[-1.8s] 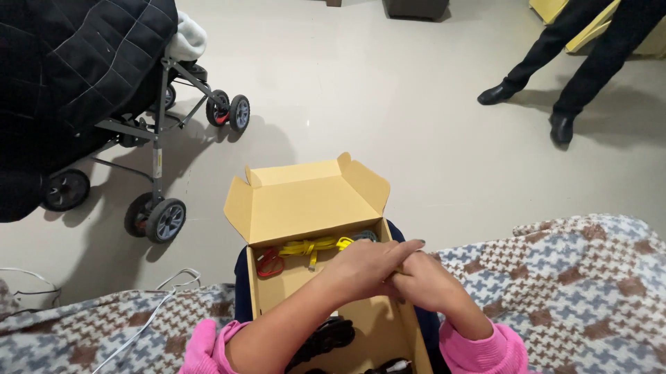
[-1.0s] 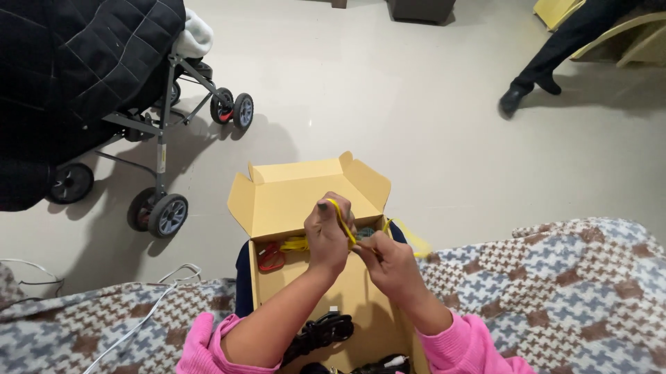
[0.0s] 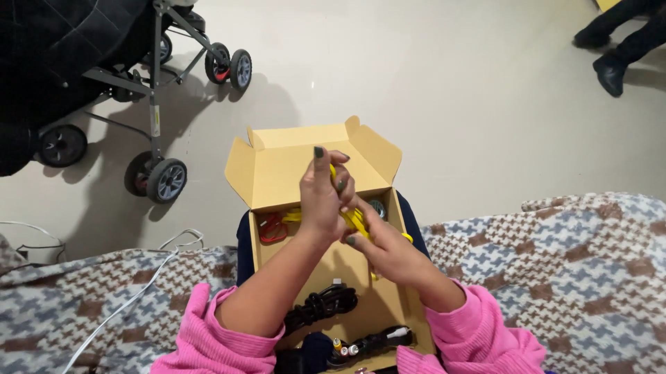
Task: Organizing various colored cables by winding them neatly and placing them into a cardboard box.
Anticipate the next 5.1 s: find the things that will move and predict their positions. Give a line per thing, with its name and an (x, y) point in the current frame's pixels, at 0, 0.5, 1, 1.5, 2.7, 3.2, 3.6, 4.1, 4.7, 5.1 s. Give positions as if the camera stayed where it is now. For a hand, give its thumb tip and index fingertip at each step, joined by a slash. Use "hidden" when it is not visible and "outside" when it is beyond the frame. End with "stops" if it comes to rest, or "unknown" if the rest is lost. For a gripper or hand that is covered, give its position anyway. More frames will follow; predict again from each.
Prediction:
yellow flat cable: (352, 213) (348, 215) (357, 223) (366, 221) (355, 204) (355, 205) (378, 228) (360, 201) (360, 208) (409, 226)
left hand: (312, 145)/(338, 158) (301, 147)/(319, 185) (314, 160)/(332, 194) (399, 241)/(432, 198) (331, 153)/(339, 167) (341, 170)/(343, 180) (389, 225)/(426, 189) (377, 187)/(382, 186) (330, 171)/(353, 201) (405, 247)/(401, 212)
right hand: (355, 238)/(349, 196) (358, 242)/(369, 187) (359, 228)/(358, 237) (377, 228)/(380, 229) (375, 218)/(384, 213) (364, 219)/(370, 231) (384, 227)/(385, 232) (390, 219)/(379, 216) (358, 223)/(360, 197) (415, 232)/(411, 221)

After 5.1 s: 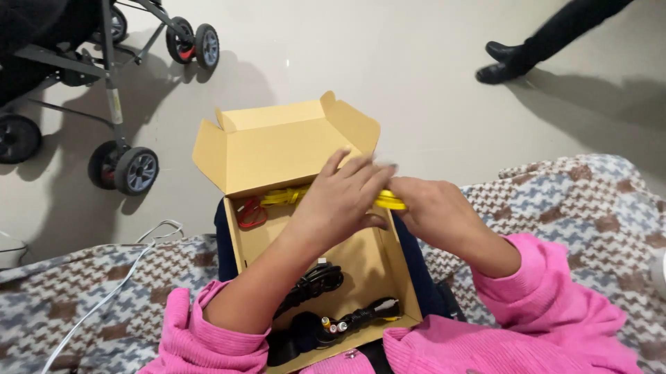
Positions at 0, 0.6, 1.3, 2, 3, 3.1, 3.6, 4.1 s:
yellow flat cable: (385, 199) (392, 178) (391, 178) (389, 170) (383, 161) (383, 162) (371, 170) (359, 159)
left hand: (383, 221)/(376, 187) (359, 195)/(359, 175) (358, 186)/(364, 176) (365, 171)/(380, 163) (371, 166)/(365, 156) (374, 168)/(371, 161) (368, 177)/(363, 145) (360, 162)/(350, 153)
right hand: (392, 206)/(387, 195) (382, 167)/(377, 162) (381, 149)/(358, 140) (410, 199)/(373, 186) (384, 174)/(383, 188) (381, 176)/(383, 187) (373, 169)/(387, 185) (364, 158)/(368, 162)

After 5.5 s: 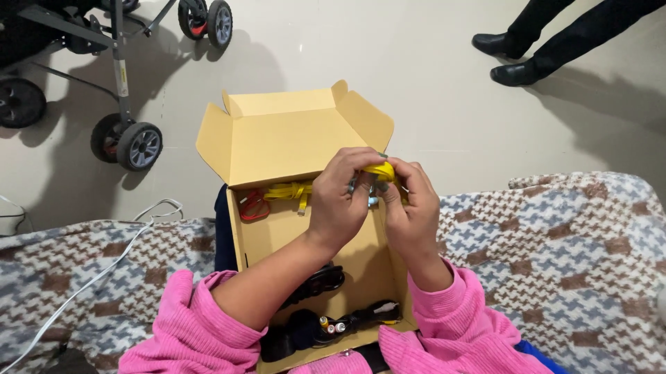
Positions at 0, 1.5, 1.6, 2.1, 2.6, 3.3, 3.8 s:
yellow flat cable: (381, 172) (386, 201) (386, 201) (393, 202) (361, 264) (349, 293) (355, 299)
bundled black power cable: (321, 280) (321, 280) (321, 280) (321, 280) (321, 280) (321, 280) (307, 278)
left hand: (374, 165)/(382, 161) (386, 177)/(392, 179) (387, 179)/(393, 181) (400, 201)/(402, 183) (349, 286)/(365, 250) (333, 338)/(338, 322) (299, 298)/(300, 267)
right hand: (388, 177)/(388, 158) (402, 173)/(405, 172) (404, 176)/(408, 176) (406, 192)/(417, 193) (364, 267)/(374, 259) (371, 294)/(365, 286) (327, 290)/(308, 263)

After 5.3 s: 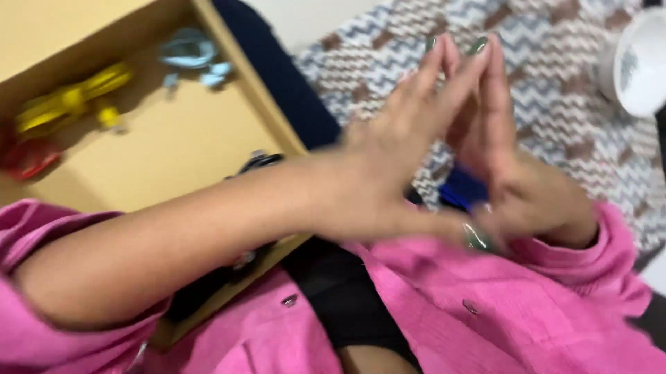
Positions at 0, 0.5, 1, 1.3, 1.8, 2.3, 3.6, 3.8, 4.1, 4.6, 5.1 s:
yellow flat ethernet cable: (75, 100) (75, 100) (75, 100) (75, 100) (51, 104) (66, 109) outside outside outside (20, 17) outside
long black remote-like device: hidden (373, 150) (399, 87) (405, 108) stops
left hand: (454, 225)/(463, 62) (422, 202)/(447, 127) (262, 147)/(257, 49) (5, 156)/outside (14, 162)/(11, 160) (32, 149)/outside outside outside outside outside outside
right hand: (441, 194)/(461, 74) (388, 165)/(391, 137) (393, 104)/(406, 65) (209, 130)/(160, 92) (71, 180)/(55, 176) (85, 110)/(23, 98) (9, 26)/outside outside outside outside outside

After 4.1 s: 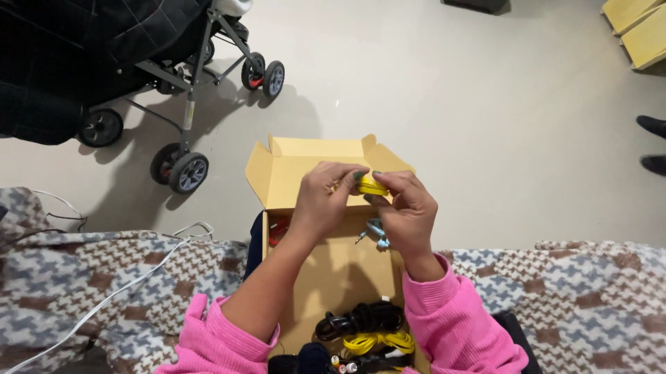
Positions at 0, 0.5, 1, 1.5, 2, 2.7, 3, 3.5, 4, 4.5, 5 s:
yellow flat ethernet cable: (364, 185) (374, 198) (384, 184) (396, 179) (416, 178) (425, 174) (409, 167) (492, 150) (557, 208) (528, 214) (498, 203)
left hand: (358, 170)/(364, 170) (366, 186)/(374, 178) (360, 197)/(366, 186) (390, 200)/(388, 172) (344, 200)/(341, 193) (420, 197)/(434, 138) (389, 160)/(384, 166) (490, 96)/(532, 83) (460, 141)/(508, 143) (522, 220)/(550, 146) (430, 92)/(457, 113)
right hand: (369, 192)/(375, 176) (379, 199)/(385, 193) (404, 185)/(419, 187) (426, 165)/(435, 188) (453, 173)/(463, 161) (447, 163)/(450, 156) (464, 169)/(487, 186) outside (621, 270)/(625, 220) (539, 221)/(525, 231) (502, 263)/(489, 255)

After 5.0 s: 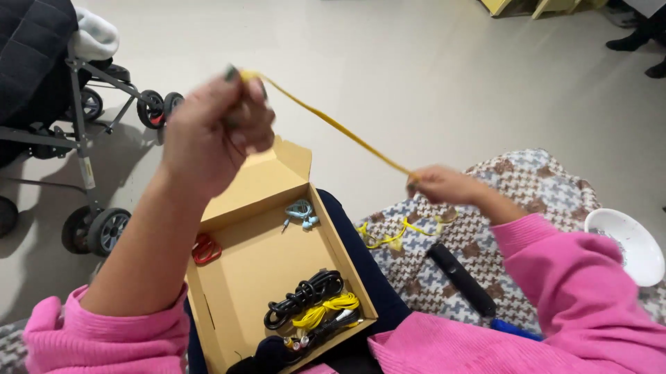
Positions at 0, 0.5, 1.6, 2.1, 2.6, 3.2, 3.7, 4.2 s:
yellow flat ethernet cable: (375, 153) (374, 184) (361, 241) (305, 160) (273, 156) (280, 148) (270, 167) (341, 224)
left hand: (230, 69)/(260, 81) (362, 151)/(369, 138) (296, 178)/(312, 145) (291, 162)/(299, 155) (256, 151)/(284, 154) (270, 144)/(274, 129) (238, 148)/(253, 139) (300, 185)/(304, 141)
right hand: (409, 204)/(400, 202) (359, 173)/(347, 133) (329, 179)/(325, 180) (316, 168)/(311, 163) (286, 174)/(282, 179) (297, 168)/(290, 161) (290, 184)/(288, 173) (311, 169)/(298, 175)

